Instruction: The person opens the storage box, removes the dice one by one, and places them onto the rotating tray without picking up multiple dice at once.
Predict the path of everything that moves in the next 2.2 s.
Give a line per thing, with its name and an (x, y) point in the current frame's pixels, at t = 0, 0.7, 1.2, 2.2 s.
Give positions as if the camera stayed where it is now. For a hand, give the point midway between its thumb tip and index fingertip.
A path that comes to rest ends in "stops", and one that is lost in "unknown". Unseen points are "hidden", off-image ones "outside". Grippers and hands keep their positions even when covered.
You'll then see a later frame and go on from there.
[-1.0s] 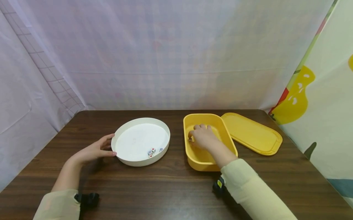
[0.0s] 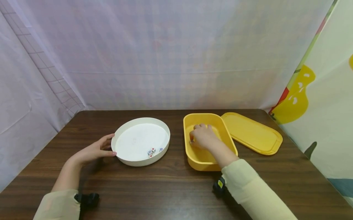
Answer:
small white die: (192, 141) (192, 140) (191, 137) (182, 133)
right hand: (196, 141) (196, 140) (194, 138) (187, 135)

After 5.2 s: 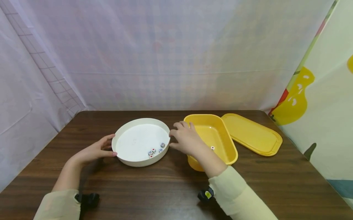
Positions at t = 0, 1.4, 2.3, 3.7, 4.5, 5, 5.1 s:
right hand: (175, 140) (194, 142) (205, 142) (214, 145) (216, 147) stops

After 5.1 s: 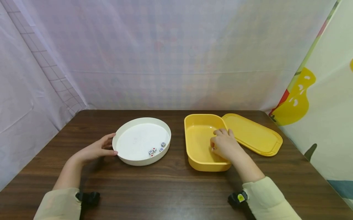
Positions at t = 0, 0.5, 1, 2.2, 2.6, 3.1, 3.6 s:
small white die: (213, 147) (212, 147) (211, 146) (203, 143) (198, 140) (191, 137) (180, 138)
right hand: (217, 148) (215, 147) (214, 145) (207, 142) (202, 140) (195, 137) (185, 138)

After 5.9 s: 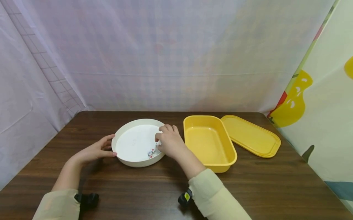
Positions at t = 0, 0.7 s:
right hand: (163, 144) (170, 139)

